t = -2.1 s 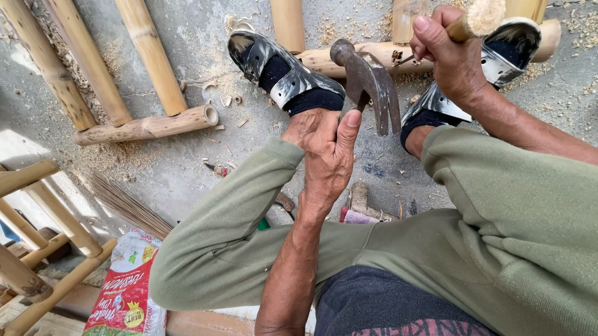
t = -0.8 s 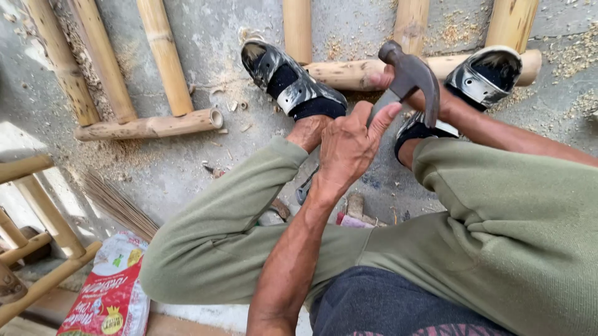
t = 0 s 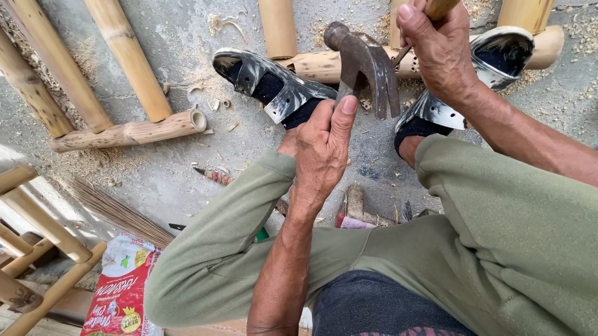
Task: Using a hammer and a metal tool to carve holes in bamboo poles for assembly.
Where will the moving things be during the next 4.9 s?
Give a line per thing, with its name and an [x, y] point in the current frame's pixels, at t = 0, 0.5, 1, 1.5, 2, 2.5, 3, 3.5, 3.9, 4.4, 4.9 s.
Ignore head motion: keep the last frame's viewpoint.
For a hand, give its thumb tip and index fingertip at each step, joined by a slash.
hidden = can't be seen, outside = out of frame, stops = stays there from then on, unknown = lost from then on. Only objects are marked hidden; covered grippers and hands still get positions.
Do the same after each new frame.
claw hammer with gray handle: [348, 88] [367, 87] [401, 89] [346, 96] [351, 86] [361, 68] [373, 32] [384, 26] [371, 28] [360, 58] [342, 81]
chisel with wooden handle: [425, 21] [424, 25] [410, 49] [424, 17] [420, 14] [404, 55] [409, 32] [412, 32] [402, 27] [413, 26] [431, 18]
left hand: [347, 105]/[346, 129] [372, 104]/[363, 118] [408, 114]/[374, 124] [351, 107]/[339, 130] [354, 102]/[344, 123] [365, 86]/[355, 110] [375, 68]/[359, 96] [391, 48]/[359, 74] [381, 62]/[359, 76] [359, 78]/[348, 93] [340, 97]/[335, 127]
right hand: [404, 15]/[409, 39] [400, 33]/[401, 35] [379, 64]/[391, 55] outside/[444, 17] [386, 11]/[403, 38] [377, 34]/[395, 47] [382, 28]/[393, 40] [378, 38]/[387, 38] [375, 44]/[381, 36] [371, 32]/[377, 32] [399, 14]/[410, 36]

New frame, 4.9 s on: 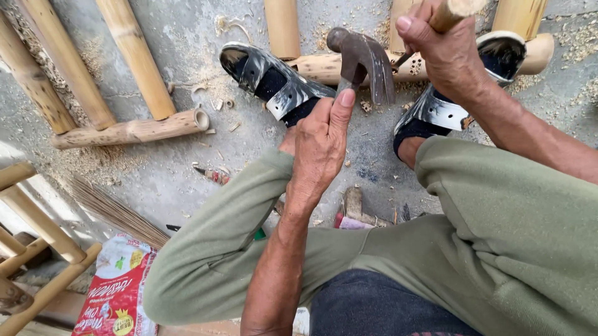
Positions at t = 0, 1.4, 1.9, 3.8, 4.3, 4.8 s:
claw hammer with gray handle: [348, 84] [388, 108] [366, 98] [333, 112] [337, 111] [346, 114]
chisel with wooden handle: [432, 28] hidden [440, 30] [442, 28] [440, 34] [440, 40]
left hand: [346, 98]/[339, 128] [395, 125]/[367, 136] [368, 115]/[354, 136] [335, 124]/[330, 146] [336, 127]/[337, 148] [345, 128]/[343, 149]
right hand: [401, 24]/[412, 44] [369, 97]/[386, 98] [423, 11]/[430, 34] outside/[482, 29] [442, 14]/[441, 34] [434, 20]/[435, 44]

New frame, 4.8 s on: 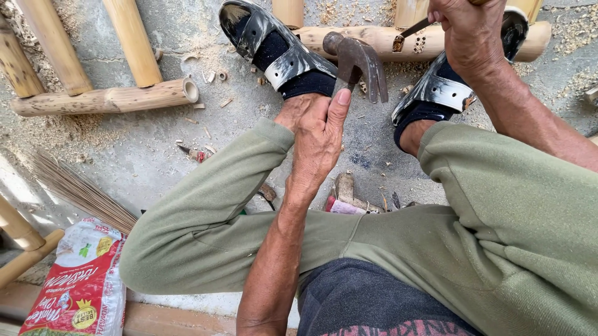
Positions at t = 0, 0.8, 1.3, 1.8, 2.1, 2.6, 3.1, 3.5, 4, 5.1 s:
claw hammer with gray handle: [345, 82] [419, 47] [330, 70] [348, 72] [351, 72] [353, 73] [423, 34] [436, 42] [349, 70] [386, 155]
chisel with wooden handle: [441, 14] [420, 8] [447, 2] [442, 7] [442, 9] [442, 10] [416, 25] [437, 14] outside [423, 87]
left hand: [345, 95]/[339, 121] [429, 61]/[397, 58] [346, 89]/[328, 116] [361, 91]/[343, 113] [364, 92]/[345, 115] [366, 91]/[348, 114] [441, 57]/[392, 71] [436, 64]/[392, 74] [369, 94]/[349, 105] [387, 166]/[365, 167]
right hand: outside/[435, 19] [405, 20]/[406, 32] outside/[463, 9] outside/[436, 12] outside/[434, 13] outside/[434, 18] [424, 9]/[424, 21] [407, 15]/[416, 33] outside [409, 106]/[413, 94]

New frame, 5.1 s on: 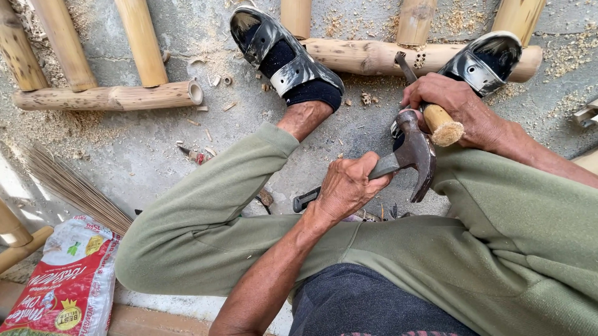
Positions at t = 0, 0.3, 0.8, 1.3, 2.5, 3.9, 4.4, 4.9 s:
claw hammer with gray handle: [388, 163] [387, 161] [389, 160] [448, 115] [396, 59] [464, 30] [428, 44] [424, 10]
chisel with wooden handle: [425, 101] [423, 99] [424, 99] [439, 64] [475, 28] hidden [461, 24] [468, 3]
left hand: [389, 174]/[367, 174] [390, 172]/[368, 172] [399, 172]/[378, 169] [460, 131]/[410, 131] [412, 79]/[374, 101] [476, 51]/[418, 65] [440, 60]/[392, 80] [437, 19]/[394, 55]
right hand: [411, 118]/[416, 107] [412, 116]/[413, 105] [413, 113]/[414, 103] [413, 78]/[424, 77] [443, 26]/[448, 45] [418, 40]/[422, 51] [417, 38]/[426, 29] [419, 19]/[413, 15]

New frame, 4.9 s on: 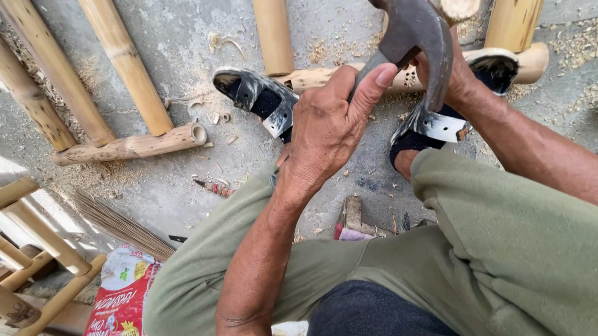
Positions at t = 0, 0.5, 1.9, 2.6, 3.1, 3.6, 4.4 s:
claw hammer with gray handle: [378, 63] [390, 62] [379, 130] [380, 118] [334, 158] [321, 164] [386, 120]
chisel with wooden handle: [448, 17] hidden hidden [438, 46] [425, 48] hidden hidden
left hand: [388, 80]/[361, 102] [401, 86]/[365, 100] [390, 145]/[359, 155] [389, 129]/[367, 138] [362, 165]/[339, 167] [341, 193]/[333, 184] [376, 150]/[358, 151]
right hand: [396, 41]/[392, 35] [380, 60]/[388, 61] [375, 101]/[389, 93] [387, 76]/[390, 71] outside/[443, 40] unknown

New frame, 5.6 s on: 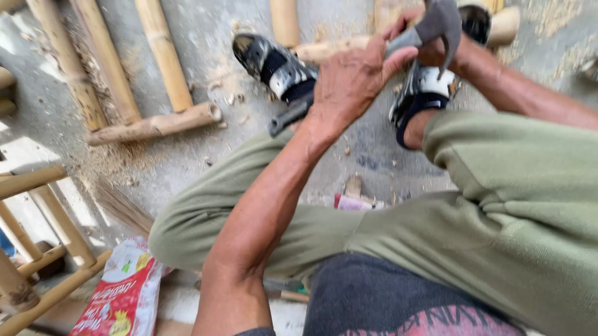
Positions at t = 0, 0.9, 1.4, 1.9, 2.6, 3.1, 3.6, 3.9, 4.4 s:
claw hammer with gray handle: [406, 41] [406, 55] [409, 48] [412, 54] [359, 53] [354, 65] [379, 67] [390, 58] [417, 45]
chisel with wooden handle: hidden [397, 40] [391, 45] [419, 32] [445, 15] [427, 30] [386, 38] [383, 39] [405, 34]
left hand: [424, 55]/[394, 35] [412, 73]/[375, 85] [410, 78]/[374, 85] [418, 75]/[379, 80] [361, 78]/[341, 98] [352, 86]/[338, 107] [376, 88]/[350, 93] [397, 80]/[361, 84] [410, 69]/[376, 61]
right hand: [395, 45]/[397, 41] [400, 52]/[406, 42] [400, 53]/[403, 41] [398, 64]/[404, 49] [418, 44]/[419, 48] [401, 29]/[405, 44] [402, 45]/[400, 44] [394, 45]/[402, 49] [388, 50]/[395, 46]

